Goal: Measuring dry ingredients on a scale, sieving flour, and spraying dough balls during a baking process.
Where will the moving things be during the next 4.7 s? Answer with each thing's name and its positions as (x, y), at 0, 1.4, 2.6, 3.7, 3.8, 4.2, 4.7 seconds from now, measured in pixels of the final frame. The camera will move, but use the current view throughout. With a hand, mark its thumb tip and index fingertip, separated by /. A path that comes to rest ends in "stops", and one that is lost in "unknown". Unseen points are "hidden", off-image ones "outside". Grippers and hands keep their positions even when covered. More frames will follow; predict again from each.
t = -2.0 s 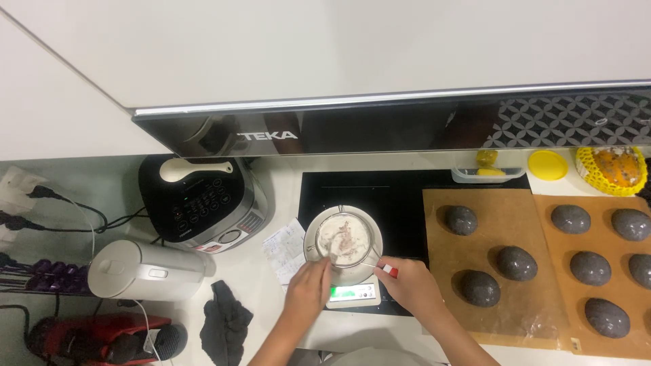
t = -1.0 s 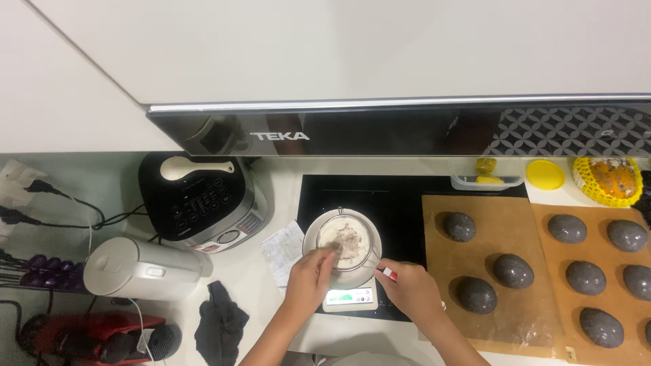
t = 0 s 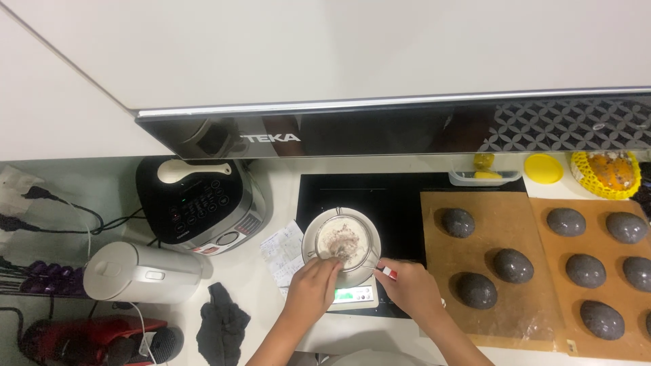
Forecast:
small metal spoon: (339, 255) (332, 262) (335, 255) (328, 254) (326, 256) (316, 251) (333, 249)
left hand: (339, 269)/(337, 263) (326, 270)/(326, 264) (333, 274)/(333, 267) (317, 273)/(319, 265) (320, 273)/(321, 265) (302, 258)/(308, 252) (329, 271)/(330, 260)

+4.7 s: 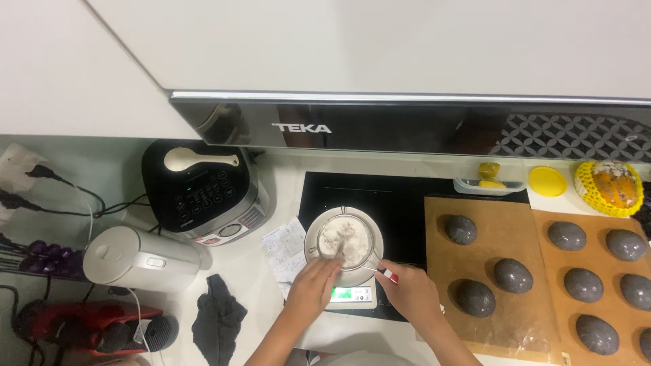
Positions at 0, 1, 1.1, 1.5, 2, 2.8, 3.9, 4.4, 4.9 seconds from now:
small metal spoon: (340, 250) (329, 247) (328, 249) (328, 239) (327, 240) (331, 265) (335, 253) (332, 248) (323, 245)
left hand: (334, 272)/(337, 261) (316, 237)/(323, 245) (317, 239)/(325, 247) (319, 239)/(325, 247) (319, 237)/(325, 248) (331, 274)/(330, 270) (333, 273)/(332, 265) (323, 251)/(326, 251) (316, 240)/(322, 244)

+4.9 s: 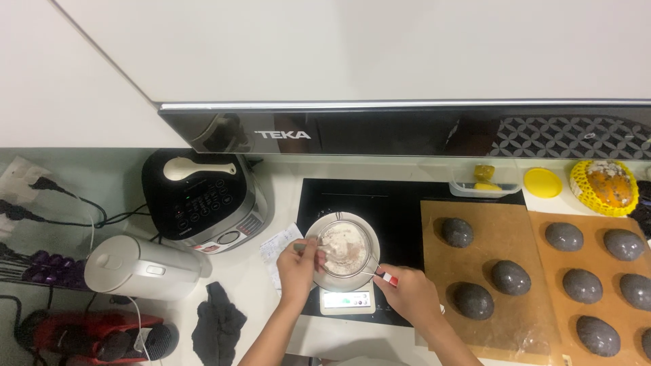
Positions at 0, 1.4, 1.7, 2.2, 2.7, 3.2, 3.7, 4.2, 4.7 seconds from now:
small metal spoon: (320, 247) (327, 240) (338, 251) (336, 251) (336, 255) (340, 247) (326, 257) (327, 247) (323, 243)
left hand: (314, 242)/(319, 246) (325, 237)/(330, 243) (332, 261)/(334, 258) (334, 263)/(334, 257) (333, 265)/(333, 261) (333, 263)/(338, 255) (328, 274)/(327, 270) (312, 245)/(319, 247) (312, 237)/(318, 242)

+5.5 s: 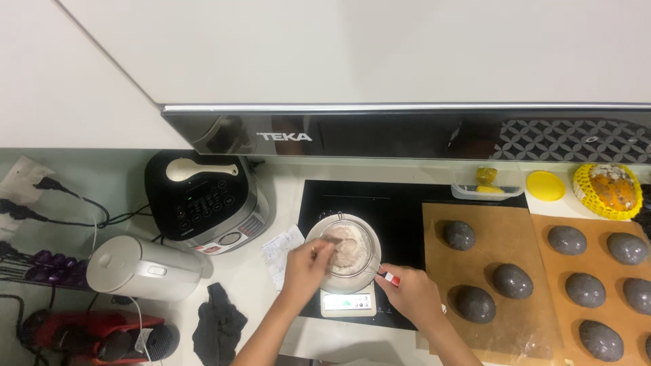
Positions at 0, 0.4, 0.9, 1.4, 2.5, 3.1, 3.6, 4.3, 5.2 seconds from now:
small metal spoon: (337, 245) (340, 257) (323, 245) (324, 256) (340, 257) (341, 255) (340, 253) (328, 261) (319, 241)
left hand: (327, 246)/(332, 252) (336, 268)/(338, 264) (321, 260)/(325, 254) (317, 249)/(322, 252) (332, 263)/(335, 257) (331, 264)/(334, 258) (329, 257)/(332, 253) (330, 268)/(329, 269) (313, 236)/(317, 244)

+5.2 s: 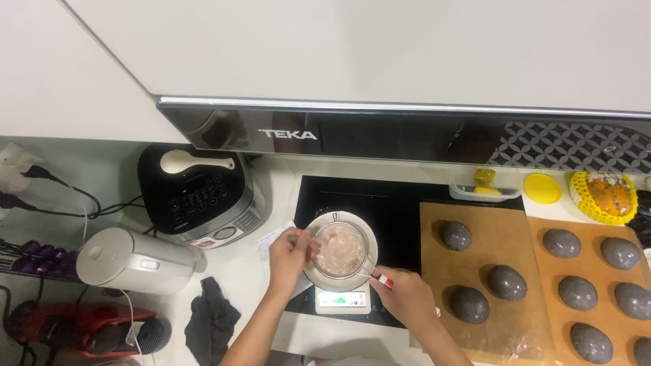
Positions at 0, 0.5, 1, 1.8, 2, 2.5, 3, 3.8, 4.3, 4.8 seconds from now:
small metal spoon: (316, 240) (326, 241) (332, 254) (334, 259) (334, 257) (330, 264) (323, 252) (326, 248) (329, 243) (337, 250)
left hand: (310, 234)/(314, 242) (319, 243)/(322, 251) (326, 263)/(327, 260) (329, 266)/(328, 265) (327, 267)/(327, 265) (327, 270)/(327, 266) (313, 269)/(313, 262) (308, 247)/(314, 248) (309, 239)/(315, 242) (333, 268)/(333, 263)

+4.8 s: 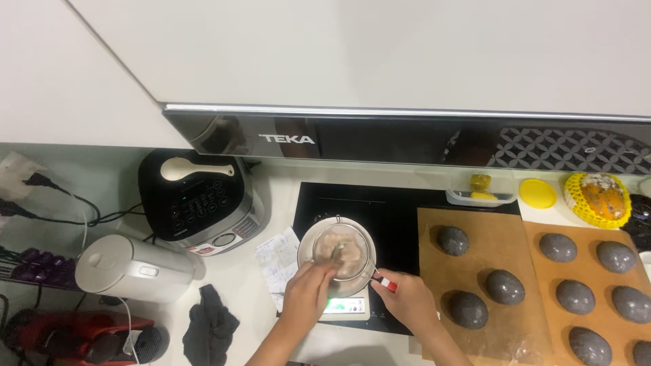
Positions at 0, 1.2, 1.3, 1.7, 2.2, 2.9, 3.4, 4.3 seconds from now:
small metal spoon: (336, 254) (324, 263) (317, 255) (324, 262) (330, 256) (330, 262) (326, 266) (330, 253)
left hand: (332, 273)/(332, 268) (304, 257)/(310, 258) (301, 253)/(306, 257) (306, 251)/(311, 255) (332, 272)/(329, 269) (327, 278)/(325, 275) (303, 262)/(310, 263) (327, 273)/(327, 264)

